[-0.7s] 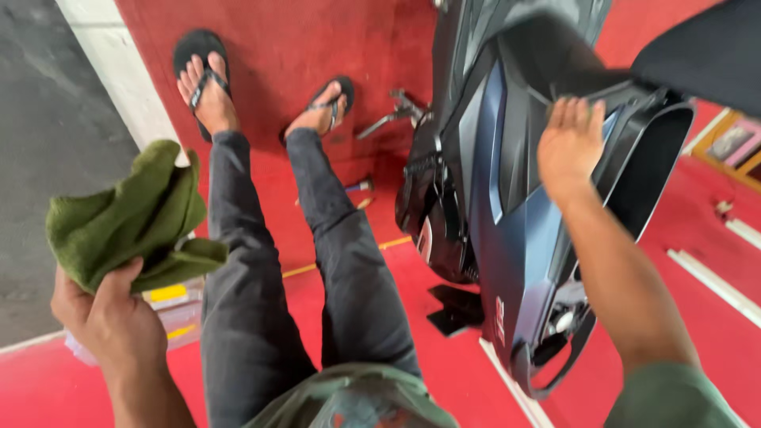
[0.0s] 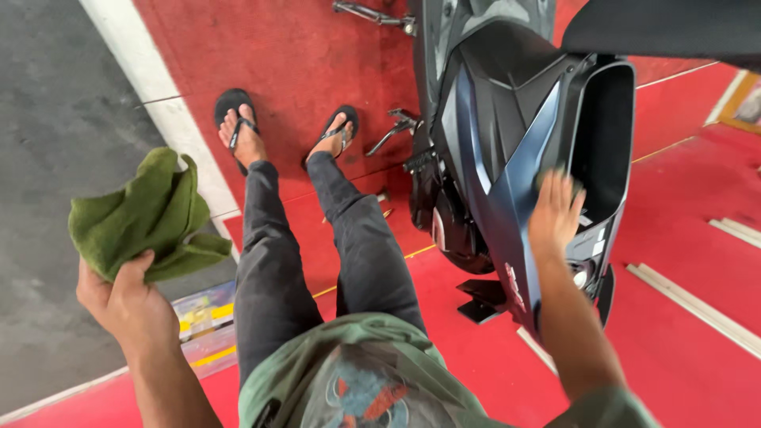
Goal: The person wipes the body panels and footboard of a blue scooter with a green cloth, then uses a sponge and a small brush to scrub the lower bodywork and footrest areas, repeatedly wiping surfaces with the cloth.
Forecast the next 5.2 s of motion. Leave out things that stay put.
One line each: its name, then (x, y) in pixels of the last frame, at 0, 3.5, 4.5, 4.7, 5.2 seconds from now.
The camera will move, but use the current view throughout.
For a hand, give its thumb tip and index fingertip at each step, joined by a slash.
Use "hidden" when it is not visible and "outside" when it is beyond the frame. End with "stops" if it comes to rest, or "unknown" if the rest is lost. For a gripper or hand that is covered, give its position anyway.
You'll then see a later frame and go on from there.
green cloth: (145, 220) (526, 309) (417, 350) (443, 301) outside
dark green sponge: (559, 184) (556, 348) (436, 395) (472, 353) (350, 282)
black scooter seat: (666, 26) hidden (577, 267) stops
right hand: (547, 196)/(553, 167) (515, 328)/(529, 333) (415, 361)/(412, 353) (454, 323)/(450, 314) (331, 266)/(325, 272)

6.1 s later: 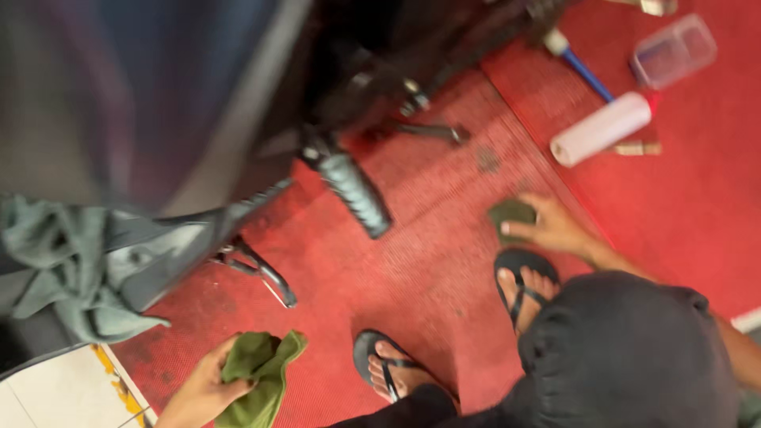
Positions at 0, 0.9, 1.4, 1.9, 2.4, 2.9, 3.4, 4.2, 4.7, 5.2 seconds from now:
green cloth: (259, 374) (431, 168) (400, 276) (401, 293) (411, 298) (423, 291) (423, 271) (421, 273) (416, 283) (412, 285)
dark green sponge: (512, 219) (513, 208) (453, 237) stops
blue-handled round brush: (579, 68) (579, 68) (579, 68) (579, 68) (579, 68) (533, 99) (494, 168) (489, 178) stops
yellow-handled flat brush: (648, 5) (648, 5) (648, 5) (648, 5) outside (567, 95) (529, 174) (531, 205) (743, 70) (686, 37)
thin red-tipped flat brush: (633, 149) (633, 149) (633, 149) (593, 189) (600, 9) (525, 45) (528, 220) (551, 226) stops
small clear plastic tub: (673, 52) (673, 52) (673, 52) (673, 52) (673, 52) (673, 52) (673, 52) (673, 52) (673, 52) (642, 43)
left hand: (258, 379)/(269, 341) (428, 195)/(408, 187) (377, 274)/(368, 251) (372, 282)/(387, 257) (390, 283)/(395, 264) (402, 280)/(405, 260) (403, 259)/(405, 240) (401, 261)/(404, 240) (390, 268)/(398, 250) (378, 274)/(390, 257)
right hand: (505, 226)/(504, 206) (489, 217)/(492, 200) (502, 215)/(509, 201) (610, 191)/(612, 201) (594, 64)/outside (524, 82)/(541, 73) (518, 191)/(533, 203) (524, 177)/(544, 171) (705, 79)/(707, 89) (665, 54)/(657, 73)

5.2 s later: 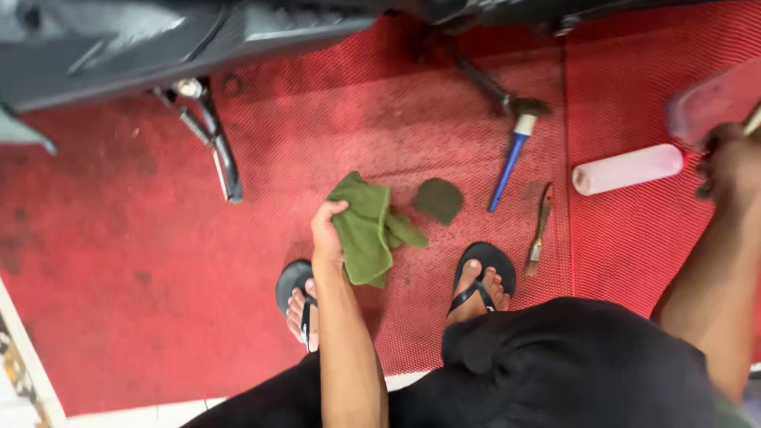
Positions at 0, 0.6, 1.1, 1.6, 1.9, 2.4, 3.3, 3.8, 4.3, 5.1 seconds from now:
green cloth: (366, 228) (344, 219) (347, 211) (358, 212) (363, 208) (389, 182) (478, 47) (434, 45) (400, 105) (358, 179)
yellow-handled flat brush: (749, 124) (552, 134) (505, 146) (494, 142) (527, 138) (414, 74) (569, 116) (740, 136) outside (535, 152)
small clear plastic tub: (713, 107) (461, 147) stops
left hand: (337, 201)/(356, 189) (306, 195)/(324, 186) (306, 189)/(320, 177) (318, 189)/(335, 176) (323, 182)/(343, 166) (335, 181)/(361, 150) (420, 44)/(433, 15) outside unknown
right hand: (711, 131)/(692, 145) (527, 134)/(527, 130) (492, 144)/(496, 140) (484, 143)/(486, 139) (510, 136)/(510, 131) (399, 54)/(384, 37) (509, 103)/(507, 86) (689, 135)/(687, 116) (752, 168)/(741, 144) (527, 150)/(525, 147)

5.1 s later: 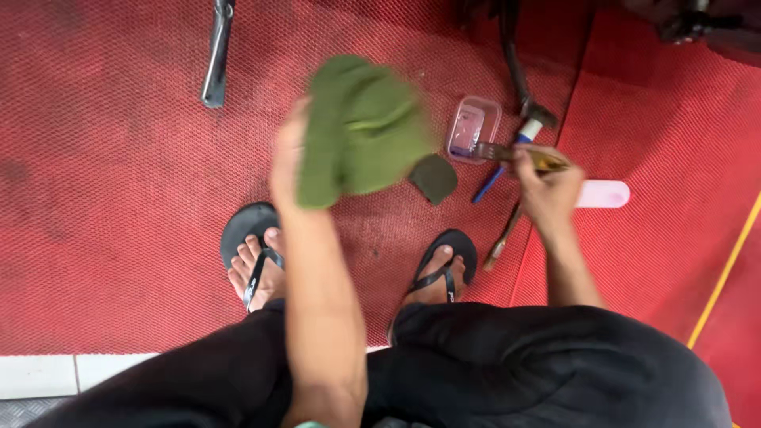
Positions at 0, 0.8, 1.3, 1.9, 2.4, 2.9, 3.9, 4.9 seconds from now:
green cloth: (357, 128) (314, 169) (303, 212) (287, 217) (287, 216) (292, 214) (287, 215) (279, 218)
yellow-handled flat brush: (521, 156) (513, 136) hidden hidden hidden hidden outside outside
left hand: (312, 97)/(327, 92) (262, 127)/(285, 121) (250, 175)/(277, 167) (235, 187)/(268, 180) (230, 184)/(268, 178) (231, 183)/(272, 179) (224, 191)/(264, 179) (221, 199)/(262, 182)
right hand: (524, 151)/(520, 148) (517, 128)/(513, 128) (507, 57)/(506, 45) (512, 41)/(514, 27) (520, 29)/(520, 15) (508, 2)/outside outside/(522, 1) outside

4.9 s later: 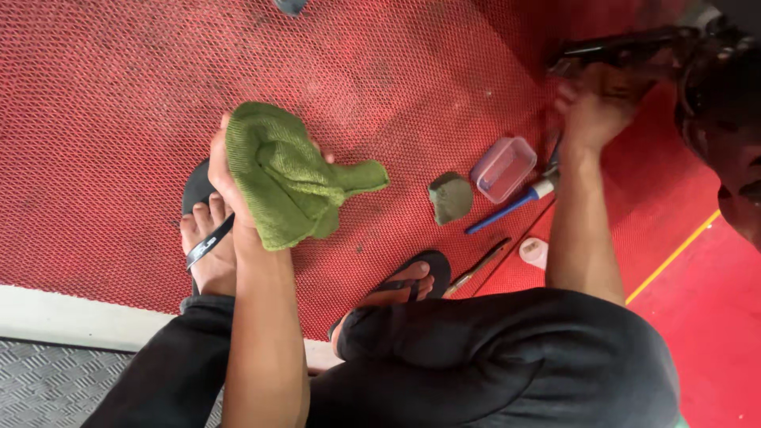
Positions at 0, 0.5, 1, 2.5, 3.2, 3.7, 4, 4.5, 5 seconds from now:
green cloth: (285, 175) (291, 169) (292, 166) (312, 160) (344, 170) (339, 153) (374, 149) (507, 86) (485, 91)
yellow-handled flat brush: (612, 86) (557, 99) hidden (557, 88) (548, 169) (576, 170) (581, 170) (557, 189) (524, 231)
left hand: (219, 120)/(282, 124) (215, 114)/(277, 113) (205, 110)/(270, 101) (219, 157)/(281, 122) (286, 164)/(316, 131) (287, 147)/(316, 115) (342, 131)/(369, 114) (558, 55)/(557, 12) (544, 61)/(537, 30)
right hand: (590, 69)/(590, 74) (562, 85)/(565, 77) (543, 93)/(546, 85) (559, 70)/(565, 65) (550, 155)/(553, 143) (561, 165)/(564, 155) (573, 164)/(576, 157) (554, 184)/(559, 174) (525, 220)/(525, 211)

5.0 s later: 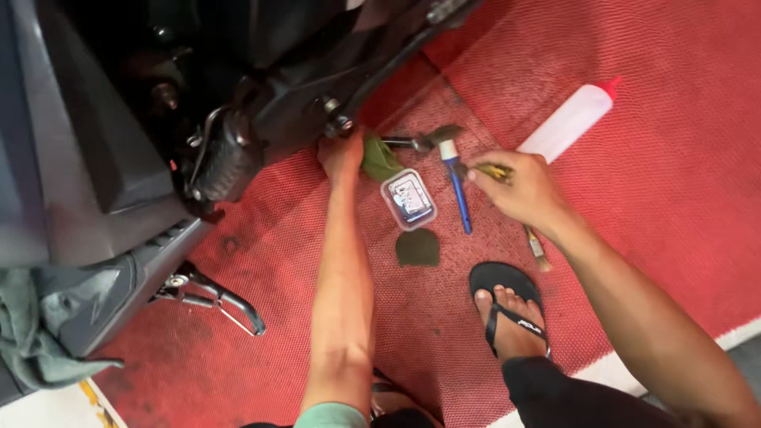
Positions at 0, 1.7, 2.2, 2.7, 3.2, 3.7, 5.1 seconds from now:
green cloth: (378, 157) hidden hidden hidden outside (271, 406) (266, 402)
yellow-handled flat brush: (489, 171) (349, 101) (348, 125) (346, 156) (344, 197) (298, 201) (256, 230)
left hand: (358, 113)/(343, 111) (228, 370)/(225, 367) unknown
right hand: (469, 174)/(468, 164) (326, 92)/(330, 97) (330, 76)/(329, 73) (353, 94)/(348, 87) (321, 191)/(312, 187) (271, 196)/(259, 192) (234, 228)/(218, 219)

